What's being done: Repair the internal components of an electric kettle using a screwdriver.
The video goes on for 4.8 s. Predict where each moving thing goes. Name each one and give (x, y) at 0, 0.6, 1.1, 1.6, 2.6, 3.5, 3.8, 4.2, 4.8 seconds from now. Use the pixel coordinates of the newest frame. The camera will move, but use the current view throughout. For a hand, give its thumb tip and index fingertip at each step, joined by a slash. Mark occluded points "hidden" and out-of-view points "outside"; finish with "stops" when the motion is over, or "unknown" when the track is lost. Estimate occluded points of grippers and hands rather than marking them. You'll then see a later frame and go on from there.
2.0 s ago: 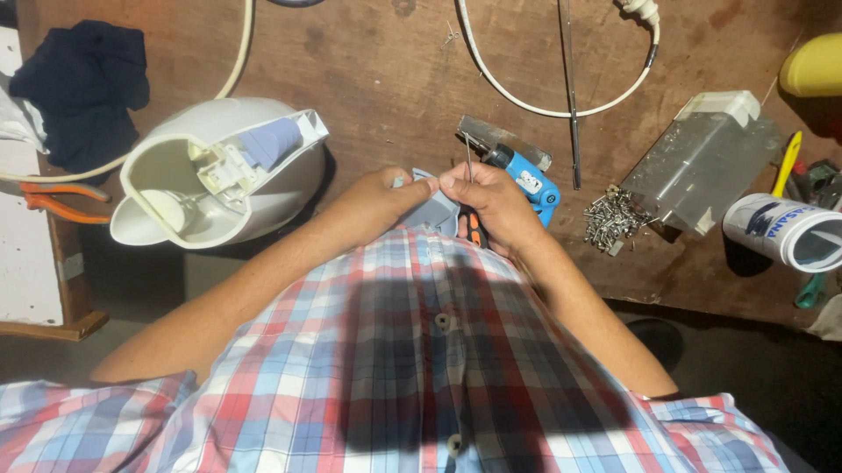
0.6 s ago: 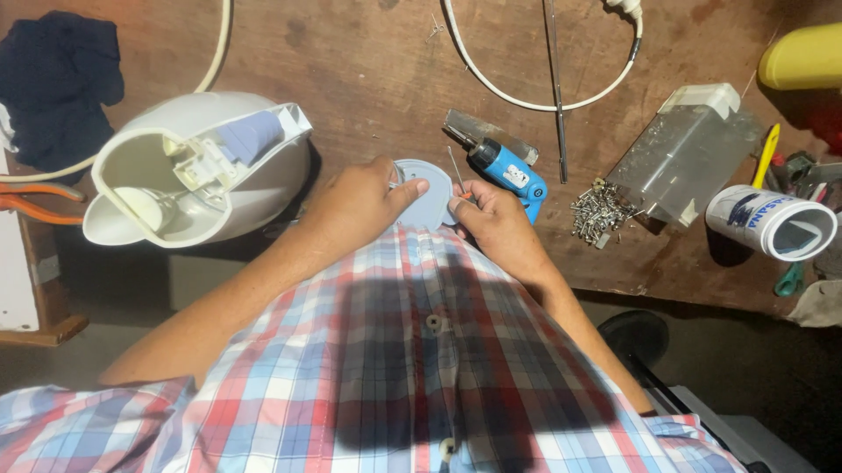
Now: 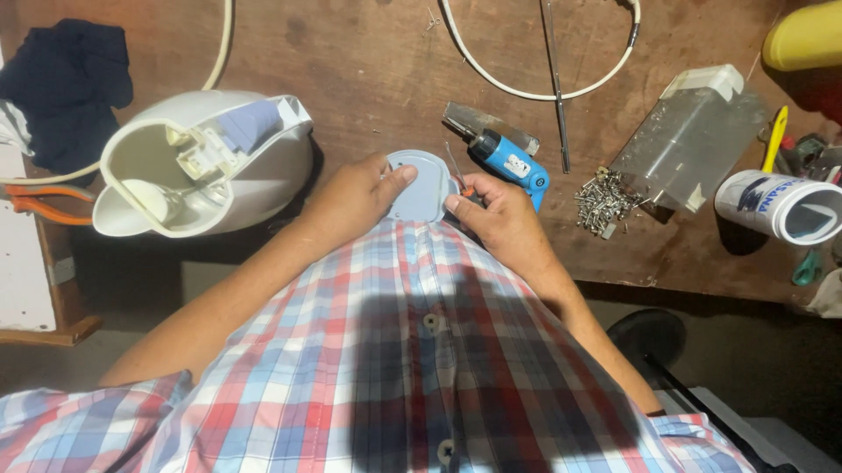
light blue plastic kettle lid: (418, 187) (426, 197) (442, 200) (452, 200) (434, 217) (452, 228) (453, 224) (458, 218) (461, 217)
screwdriver with black and orange handle: (468, 192) (475, 200) (489, 192) (481, 209) (475, 207) (497, 209) (498, 208) (500, 201) (496, 196)
left hand: (412, 167)/(390, 191) (415, 169)/(427, 174) (428, 185)/(424, 207) (427, 206)/(436, 217) (416, 246)/(418, 181) (428, 253)/(440, 195) (429, 247)/(438, 192) (432, 239)/(443, 189) (441, 237)/(450, 191)
right hand: (447, 199)/(442, 186) (448, 219)/(449, 190) (465, 203)/(463, 172) (463, 179)/(446, 175) (451, 213)/(445, 176) (461, 243)/(460, 187) (461, 246)/(461, 189) (466, 239)/(464, 181) (468, 230)/(463, 188)

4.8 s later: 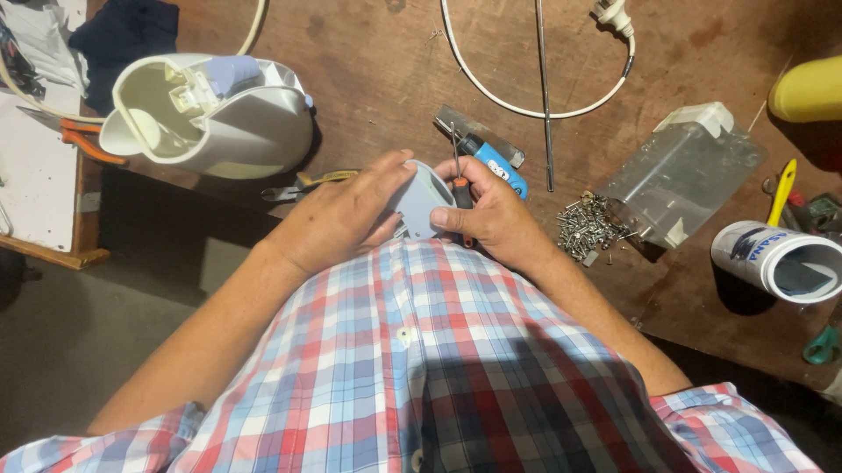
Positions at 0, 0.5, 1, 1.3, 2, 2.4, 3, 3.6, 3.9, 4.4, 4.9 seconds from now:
light blue plastic kettle lid: (422, 201) (421, 199) (432, 176) (439, 175) (428, 188) (429, 197) (430, 201) (427, 187) (416, 174) (404, 177) (397, 180)
screwdriver with black and orange handle: (462, 189) (461, 189) (466, 213) (469, 213) (460, 217) (459, 216) (459, 218) (462, 221) (448, 213) (439, 196) (423, 194)
left hand: (399, 215)/(411, 172) (396, 212)/(404, 168) (413, 200)/(419, 143) (427, 199)/(429, 143) (448, 226)/(425, 163) (445, 235)/(429, 174) (446, 244)/(427, 178) (451, 229)/(424, 161) (443, 207)/(407, 157) (422, 204)/(405, 155) (409, 181)/(406, 173)
right hand: (429, 216)/(433, 178) (429, 205)/(428, 176) (454, 194)/(426, 140) (462, 178)/(432, 165) (446, 195)/(420, 168) (449, 209)/(420, 171) (453, 217)/(415, 173) (451, 200)/(419, 169) (441, 188)/(424, 173) (426, 191)/(411, 188) (412, 175)/(404, 185)

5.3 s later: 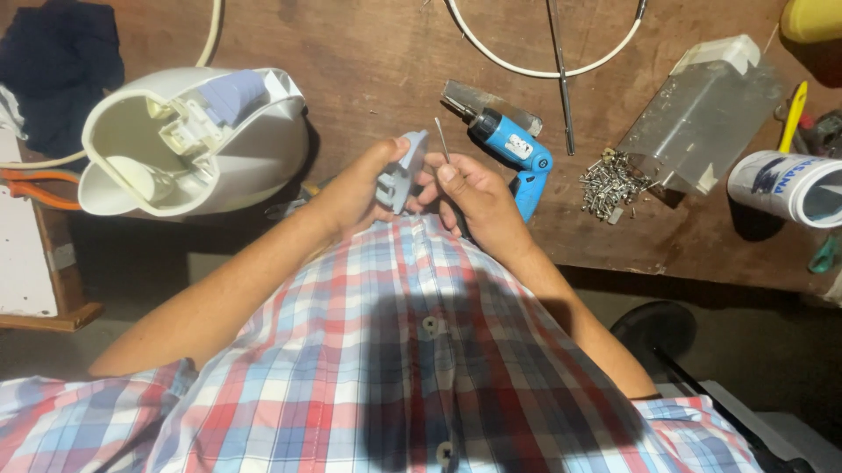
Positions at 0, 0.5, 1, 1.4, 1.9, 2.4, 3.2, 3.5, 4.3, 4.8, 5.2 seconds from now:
light blue plastic kettle lid: (401, 172) (401, 167) (397, 162) (396, 158) (390, 148) (408, 145) (426, 132) (422, 130) (415, 165) (382, 84) (377, 72)
screwdriver with black and orange handle: (451, 188) (465, 185) (471, 193) (471, 212) (481, 197) (454, 169) hidden hidden (429, 159) stops
left hand: (414, 140)/(431, 168) (390, 119)/(426, 145) (376, 115)/(419, 141) (370, 106)/(423, 143) (358, 103)/(416, 137) (381, 92)/(437, 140) (427, 184)/(407, 96) (425, 177)/(404, 80) (400, 181)/(394, 153) (364, 77)/(377, 102) (361, 84)/(374, 106)
right hand: (443, 167)/(428, 159) (450, 185)/(435, 151) (464, 203)/(444, 168) (461, 214)/(440, 188) (461, 200)/(448, 179) (453, 186)/(445, 146) (448, 171)/(457, 95) (450, 151)/(448, 111) (448, 171)/(436, 139) (411, 75)/(413, 96) (413, 100)/(408, 106)

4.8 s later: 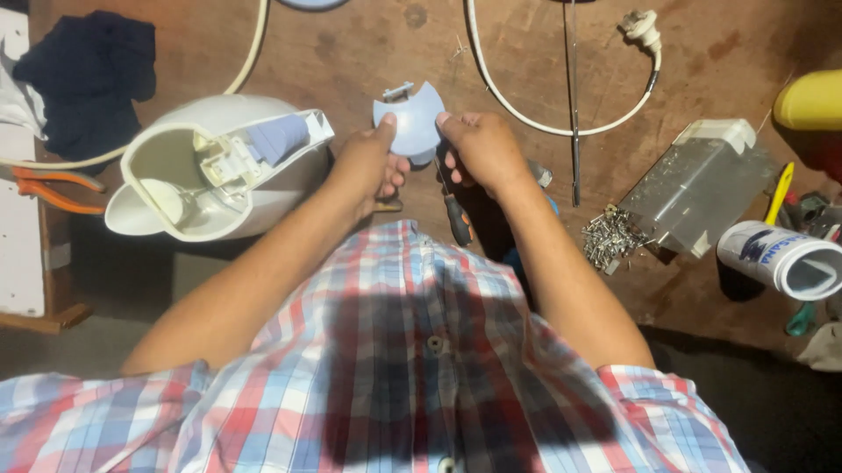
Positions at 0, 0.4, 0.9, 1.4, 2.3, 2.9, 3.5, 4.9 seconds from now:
light blue plastic kettle lid: (409, 125) (406, 113) (438, 164) (431, 177) (434, 193) (433, 195) (427, 203) (422, 208)
left hand: (393, 118)/(400, 139) (389, 123)/(398, 143) (426, 222)/(415, 158) (453, 219)/(419, 160) (447, 237)/(438, 167) (451, 235)/(438, 176) (428, 223)/(435, 190) (434, 197)/(435, 203)
right hand: (439, 121)/(437, 139) (439, 146)/(432, 149) (469, 178)/(463, 137) (453, 186)/(453, 138) (456, 191)/(445, 145) (441, 215)/(437, 155) (440, 205)/(426, 163) (437, 181)/(421, 172)

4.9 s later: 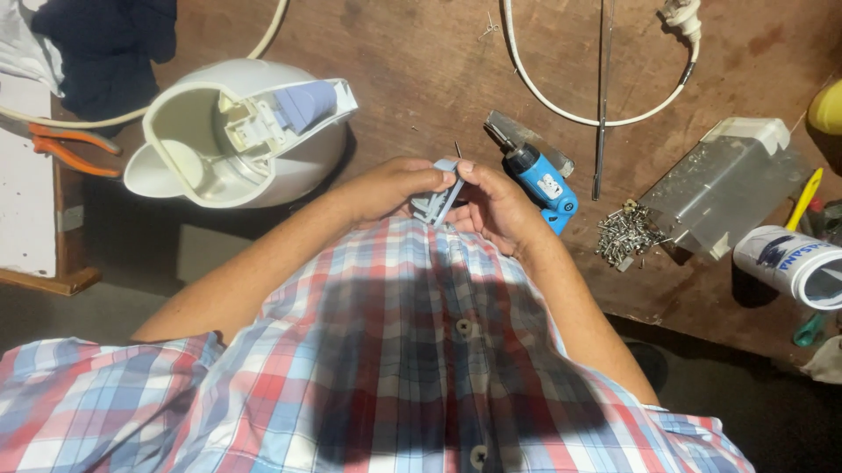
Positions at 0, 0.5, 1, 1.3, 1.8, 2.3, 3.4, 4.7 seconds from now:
light blue plastic kettle lid: (438, 192) (445, 182) (452, 181) (458, 193) (477, 203) (501, 197) (542, 176) (546, 211)
left hand: (451, 181)/(450, 187) (458, 193)/(453, 170) (463, 231)/(459, 161) (465, 237)/(465, 181) (487, 232)/(483, 193) (526, 209)/(496, 186) (587, 237)/(487, 101) (557, 258)/(535, 172)
right hand: (456, 164)/(439, 155) (465, 177)/(454, 148) (461, 212)/(460, 142) (470, 220)/(457, 155) (493, 214)/(464, 167) (486, 251)/(503, 135) (588, 236)/(535, 176) (605, 186)/(545, 192)

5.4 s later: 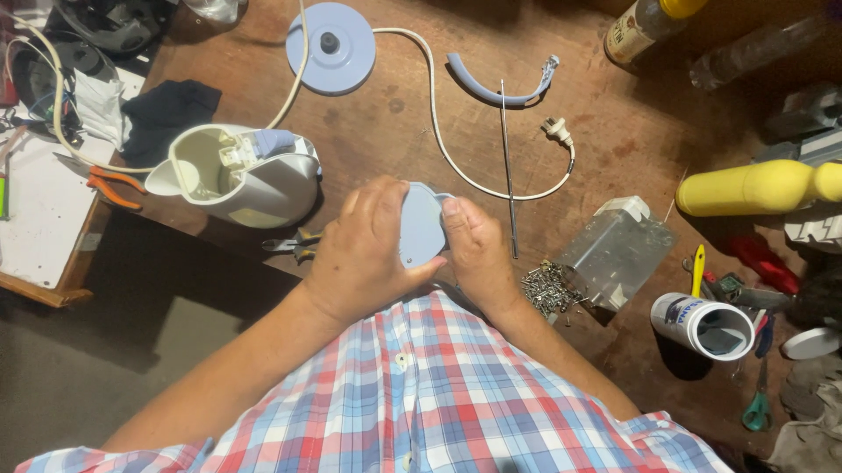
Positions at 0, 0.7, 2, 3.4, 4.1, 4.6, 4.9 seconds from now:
light blue plastic kettle lid: (421, 225) (422, 230) (417, 254) (407, 245) (299, 272) (387, 241) (403, 250)
screwdriver with black and orange handle: hidden hidden hidden hidden (410, 243) (436, 257) (427, 296)
left hand: (439, 259)/(404, 187) (444, 261)/(412, 195) (441, 292)/(424, 215) (423, 285)/(411, 209) (323, 301)/(288, 238) (395, 266)/(395, 215) (400, 278)/(416, 231)
right hand: (456, 203)/(433, 219) (453, 209)/(436, 229) (453, 236)/(419, 224) (422, 228)/(403, 235) (408, 252)/(429, 249) (434, 269)/(436, 264) (424, 308)/(431, 289)

